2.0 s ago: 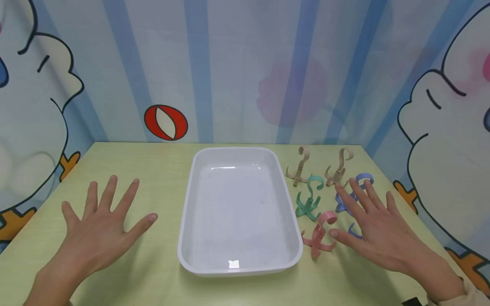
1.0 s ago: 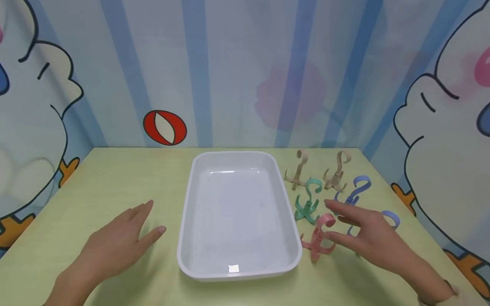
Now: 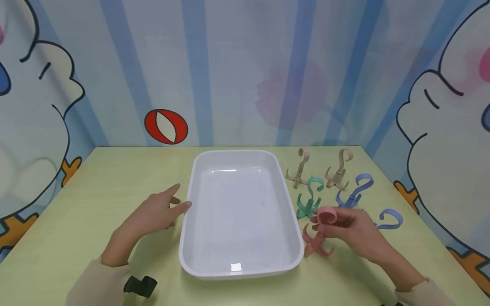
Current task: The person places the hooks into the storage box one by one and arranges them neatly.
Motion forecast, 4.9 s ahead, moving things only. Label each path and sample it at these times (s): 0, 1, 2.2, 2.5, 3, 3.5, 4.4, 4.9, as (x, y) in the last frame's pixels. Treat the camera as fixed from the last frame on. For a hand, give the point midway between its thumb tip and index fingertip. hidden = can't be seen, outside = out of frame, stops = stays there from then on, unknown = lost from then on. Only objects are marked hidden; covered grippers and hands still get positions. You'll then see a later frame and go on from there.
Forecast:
pink plastic hook: (319, 233) (302, 191) (247, 168) (242, 166) (227, 163) (221, 166) (218, 168) (216, 168)
left hand: (189, 192) (200, 189) stops
right hand: (310, 216) (293, 176) (241, 155) (235, 155) (220, 153) (215, 155) (212, 155) (211, 156)

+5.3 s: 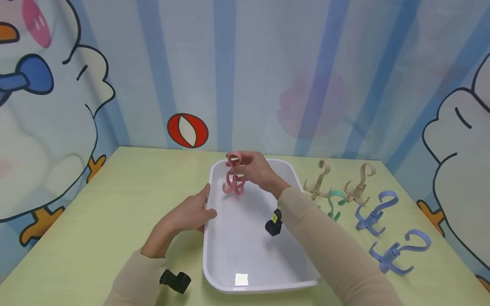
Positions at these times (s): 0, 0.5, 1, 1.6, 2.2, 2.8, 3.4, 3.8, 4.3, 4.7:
right hand: (229, 162) (225, 163) (224, 164) (222, 162) (225, 161) (236, 155) (254, 157) (264, 162) (286, 167) (295, 175)

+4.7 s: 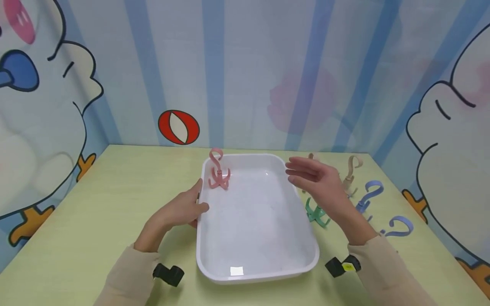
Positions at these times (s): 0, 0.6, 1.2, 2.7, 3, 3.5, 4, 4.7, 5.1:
green plastic hook: (318, 210) (318, 210) (318, 210) (320, 205) (319, 205) (319, 203) (318, 197) (315, 177) (310, 176)
right hand: (285, 168) (306, 162) (313, 163) (308, 186) (308, 185) (309, 180) (310, 174) (307, 157) (301, 156)

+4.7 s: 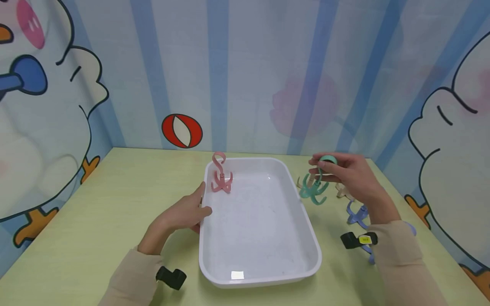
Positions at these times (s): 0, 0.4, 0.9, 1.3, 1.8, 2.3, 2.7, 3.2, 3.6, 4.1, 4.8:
green plastic hook: (318, 180) (313, 179) (300, 175) (291, 172) (280, 171) (273, 173) (270, 173) (268, 174) (267, 175) (263, 174) (260, 175)
right hand: (310, 161) (304, 160) (292, 156) (283, 153) (273, 153) (266, 154) (262, 155) (261, 156) (259, 156) (256, 156) (253, 156)

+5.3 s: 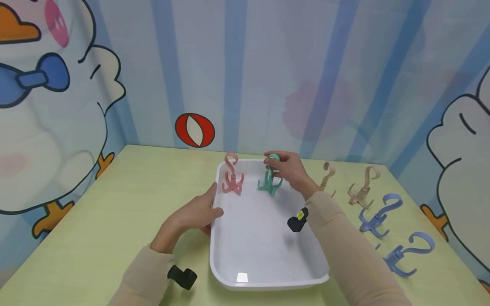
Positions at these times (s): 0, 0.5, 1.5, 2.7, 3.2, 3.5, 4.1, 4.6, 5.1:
right hand: (263, 157) (263, 157) (272, 151) (288, 151) (292, 154) (296, 154) (306, 162) (313, 170) (320, 178)

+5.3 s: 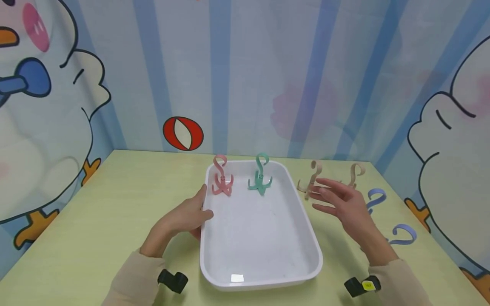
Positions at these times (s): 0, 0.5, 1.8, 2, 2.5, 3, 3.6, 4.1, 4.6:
right hand: (311, 182) (325, 189) (363, 218) (370, 219) (381, 225) (397, 227) (420, 230) (400, 225) (384, 223)

